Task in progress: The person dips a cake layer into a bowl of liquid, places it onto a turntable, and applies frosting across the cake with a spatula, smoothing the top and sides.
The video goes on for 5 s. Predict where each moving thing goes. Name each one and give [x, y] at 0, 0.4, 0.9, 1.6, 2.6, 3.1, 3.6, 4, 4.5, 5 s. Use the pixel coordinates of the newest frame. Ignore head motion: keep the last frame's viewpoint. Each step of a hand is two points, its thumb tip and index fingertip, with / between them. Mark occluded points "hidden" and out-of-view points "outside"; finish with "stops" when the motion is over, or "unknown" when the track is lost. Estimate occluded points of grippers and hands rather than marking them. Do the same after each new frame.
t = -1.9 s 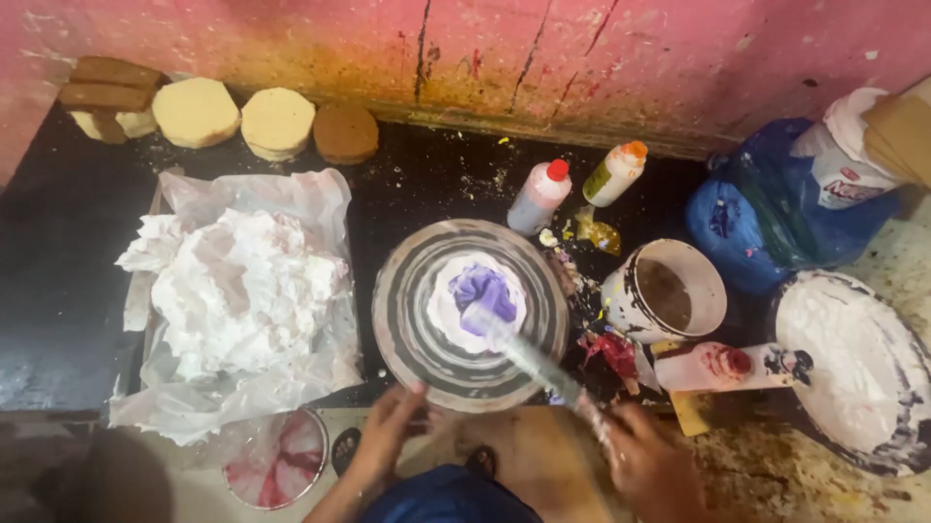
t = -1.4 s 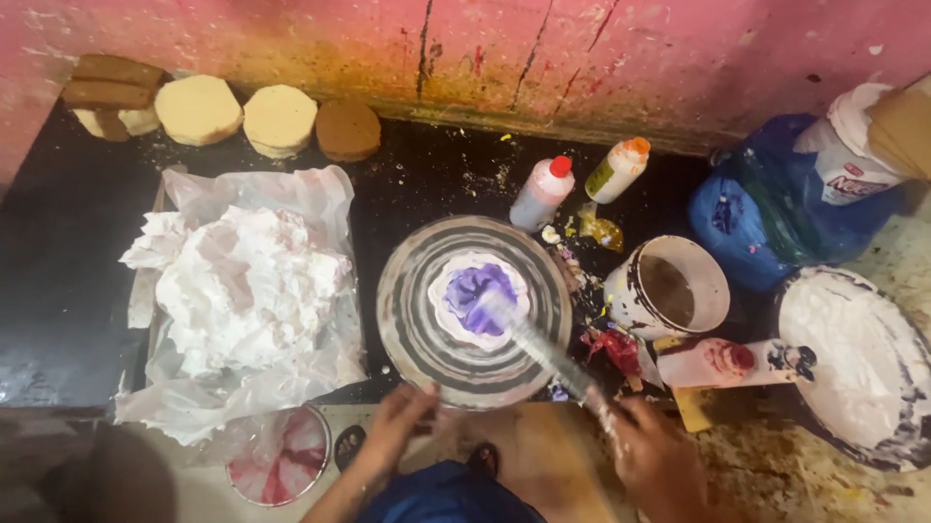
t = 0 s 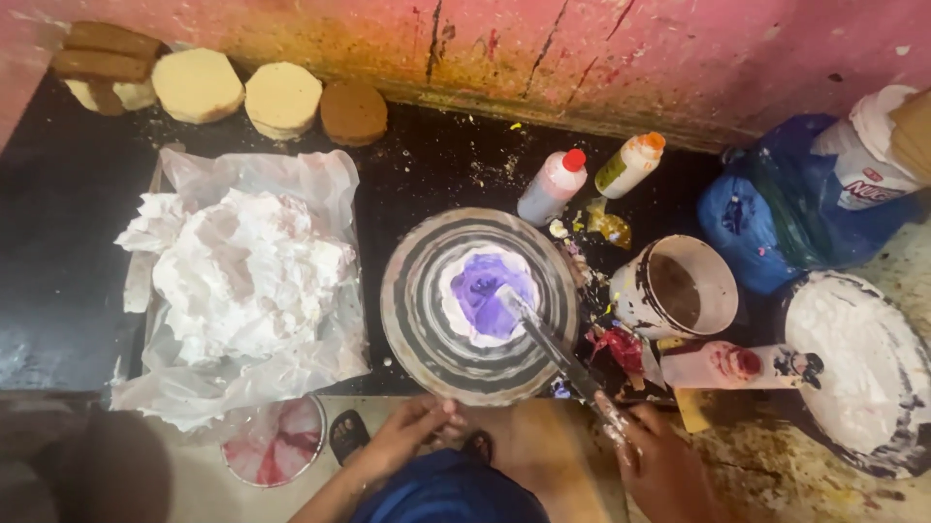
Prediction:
long metal frosting spatula: [577, 378] [566, 383] [571, 378] [648, 355] hidden hidden hidden hidden [579, 384] [579, 384]
round metal cake turntable: [479, 307] [480, 305] [480, 306] [479, 303] [459, 288] stops
purple-frosted cake base: [489, 295] [489, 291] [486, 295] [485, 294] [462, 280] stops
round chocolate cake layer: [354, 112] [354, 112] [354, 112] [354, 112] [354, 112] [346, 98] [355, 115] [354, 106] [686, 286] [679, 284]
left hand: [449, 406]/[459, 421] [435, 382]/[447, 398] [441, 390]/[450, 403] [392, 364]/[402, 364] [175, 254]/[187, 242] [355, 102]/[344, 86] [365, 104]/[351, 72] [355, 104]/[336, 63] [544, 285]/[531, 237] [656, 278]/[638, 232]
right hand: [624, 448]/[617, 416] [622, 450]/[609, 419] [608, 437]/[602, 413] [663, 414]/[670, 384] [577, 317]/[576, 303] unknown

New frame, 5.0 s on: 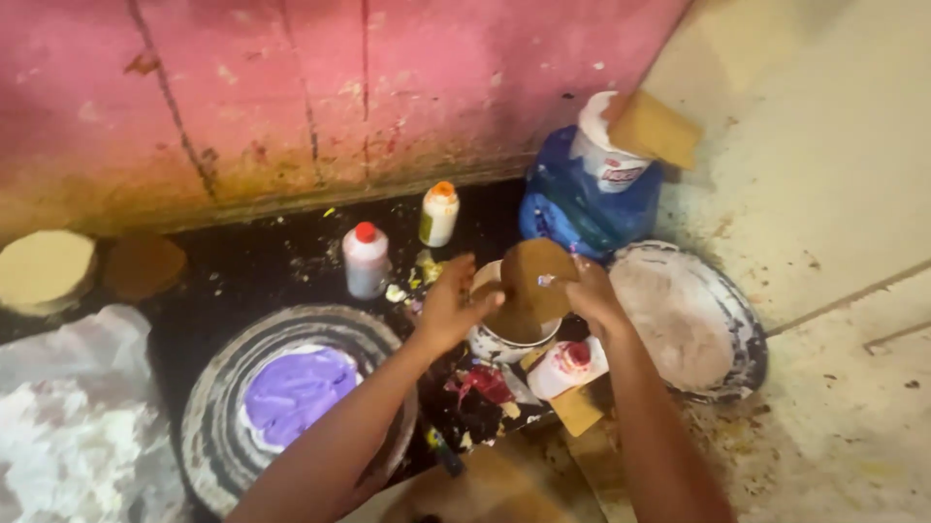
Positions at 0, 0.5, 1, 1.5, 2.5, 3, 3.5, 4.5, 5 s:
round chocolate cake layer: [535, 282] [531, 297] [528, 270] [554, 261] [536, 262] [567, 241] [482, 266] [570, 249] [579, 216]
left hand: [502, 290]/[474, 255] [530, 295]/[529, 280] [521, 292]/[524, 259] [548, 264]/[545, 251] [542, 253]/[528, 232] [567, 234]/[558, 205] [454, 255]/[462, 253] [566, 229]/[552, 212] [577, 199]/[574, 180]
right hand: [545, 282]/[551, 260] [653, 329]/[667, 306] [536, 279]/[539, 253] [582, 272]/[587, 252] [569, 244]/[538, 236] [581, 233]/[553, 225] [538, 242]/[496, 238] [592, 226]/[560, 218] [599, 197]/[571, 188]

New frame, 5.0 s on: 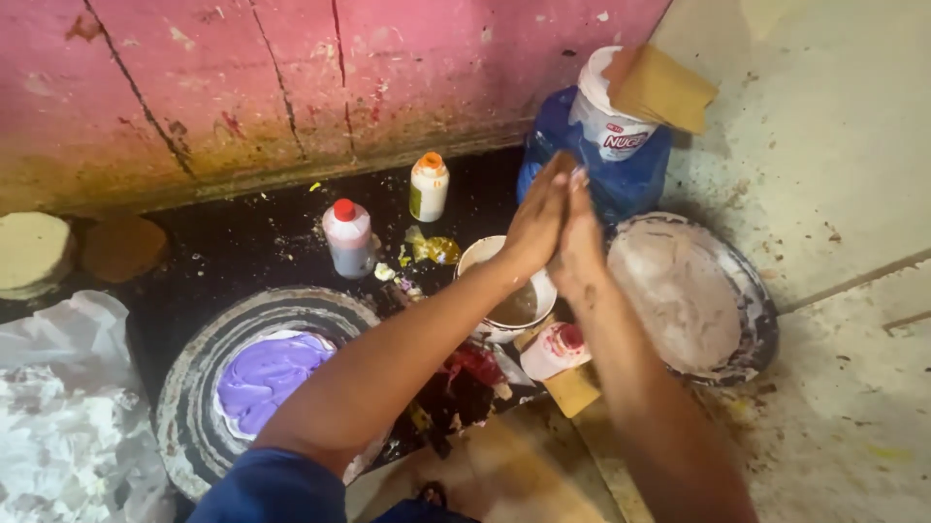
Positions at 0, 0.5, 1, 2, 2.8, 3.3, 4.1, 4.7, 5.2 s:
long metal frosting spatula: [419, 418] [419, 418] [419, 418] [450, 372] [448, 415] [163, 478] [153, 470] [187, 493] [172, 495]
round chocolate cake layer: [563, 196] [546, 237] [320, 371] [311, 347] stops
left hand: [559, 177]/[559, 155] [544, 207]/[546, 193] [289, 350]/[297, 347] [256, 384]/[251, 361] outside outside outside [32, 493]/outside outside
right hand: [584, 175]/[555, 163] [584, 201]/[542, 189] [347, 339]/[338, 313] [451, 408]/[452, 378] [421, 436]/[418, 391] [189, 483]/[174, 439] [172, 459]/[149, 428] [194, 490]/[162, 456] [177, 489]/[157, 448]

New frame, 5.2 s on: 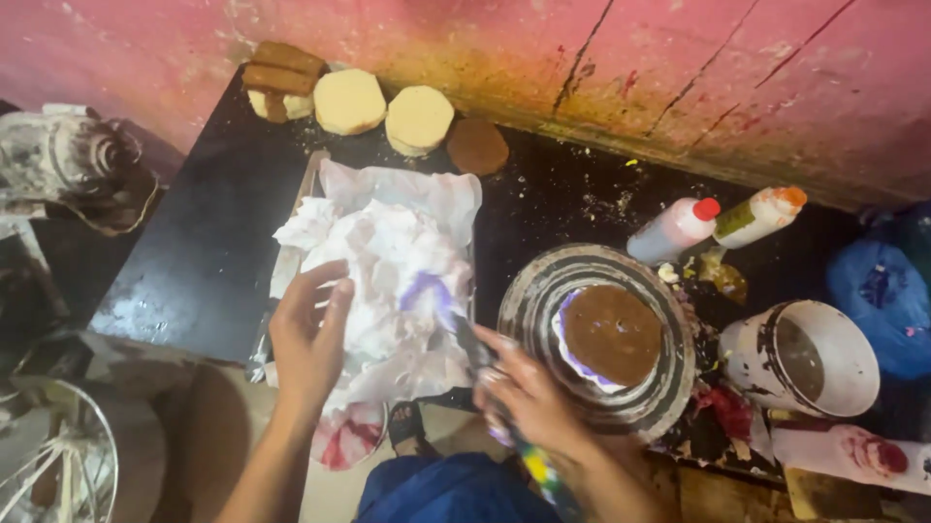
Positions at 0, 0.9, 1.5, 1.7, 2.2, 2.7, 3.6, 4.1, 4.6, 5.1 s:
long metal frosting spatula: [487, 381] [473, 380] [694, 420] [703, 449] [696, 451] [720, 440] [678, 459] [649, 457] [654, 443] [670, 441]
round metal cake turntable: [596, 343] [596, 343] [596, 355] [592, 360] [574, 359] [582, 355] [586, 359] [585, 354] [590, 347] [595, 354]
purple-frosted cake base: [582, 356] [582, 356] [586, 369] [579, 374] [561, 378] [577, 387] hidden hidden hidden hidden
round chocolate cake layer: [611, 334] [611, 334] [613, 341] [611, 347] [591, 348] [596, 347] [602, 351] [600, 345] [604, 337] [611, 344]
left hand: [348, 282]/[344, 264] [386, 334]/[377, 299] [514, 348]/[504, 314] [522, 342]/[504, 306] [508, 409]/[495, 386] [499, 349]/[497, 341] [493, 362]/[498, 359] [497, 380]/[498, 383] [495, 371]/[500, 373] [512, 389]/[512, 398]
right hand: [482, 376]/[472, 333] [467, 378]/[449, 338] [686, 471]/[686, 429] [712, 492]/[711, 450] [704, 489]/[688, 455] [706, 472]/[693, 430] [691, 501]/[675, 452] [662, 490]/[645, 441] [672, 486]/[656, 430] [659, 468]/[653, 418]

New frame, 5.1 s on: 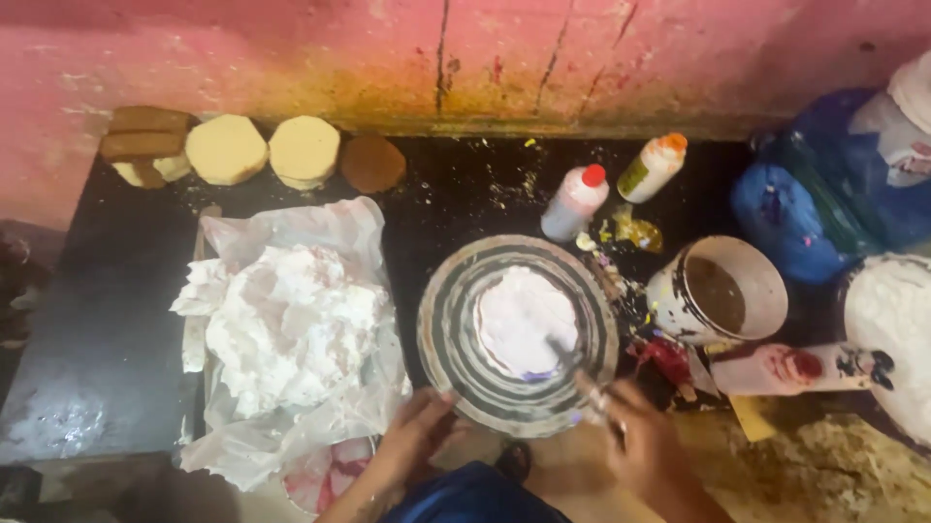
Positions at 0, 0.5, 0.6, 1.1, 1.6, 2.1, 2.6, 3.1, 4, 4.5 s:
long metal frosting spatula: [596, 400] [724, 469] [704, 484] [603, 416] stops
dark blue piping bag: [608, 276] [608, 276] [608, 276] [608, 276] [661, 340] [607, 294] [570, 289] [622, 319] hidden hidden
red piping bag: [662, 357] [662, 357] [662, 357] [662, 357] [662, 357] [662, 357] [662, 357] [641, 346] [590, 317] [580, 298]
left hand: [447, 393]/[454, 400] [368, 255]/[382, 248] [365, 239]/[369, 226] [414, 223]/[411, 214] [390, 232]/[382, 221] [386, 255]/[383, 241] [360, 276]/[361, 264] [340, 306]/[340, 296] [580, 368]/[585, 332] [570, 255]/[573, 233]
right hand: [598, 427]/[578, 382] [736, 477]/[734, 454] [721, 476]/[714, 451] [635, 411]/[640, 380] [664, 348]/[662, 339] [610, 260]/[593, 275] [570, 243]/[564, 255] [642, 355]/[652, 335] [632, 219]/[609, 235] [599, 259]/[586, 251]

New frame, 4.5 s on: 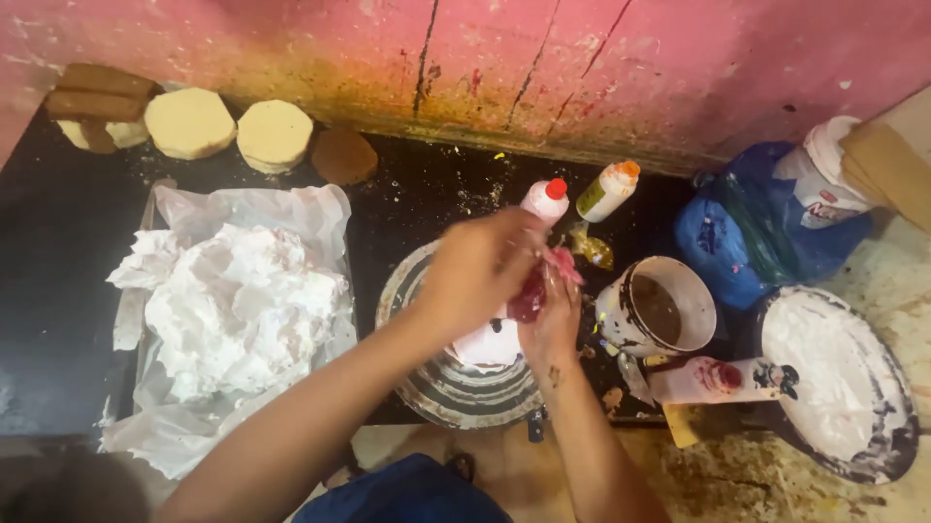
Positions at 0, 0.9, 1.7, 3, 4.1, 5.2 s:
long metal frosting spatula: [535, 414] [535, 414] hidden [591, 401] [557, 402] [541, 417]
round chocolate cake layer: [483, 323] [483, 323] [475, 324] [492, 313] [469, 306] [483, 318]
red piping bag: [535, 288] [526, 289] [598, 356] stops
left hand: [532, 244]/[536, 224] [446, 325]/[445, 313] [385, 319]/[374, 296] [399, 347]/[387, 315] [390, 421]/[382, 392] [396, 401]/[405, 391]
right hand: [553, 259]/[542, 250] [546, 246]/[525, 259] [527, 400]/[541, 369] [593, 425]/[591, 390] [562, 416]/[551, 374] [541, 435]/[536, 397]

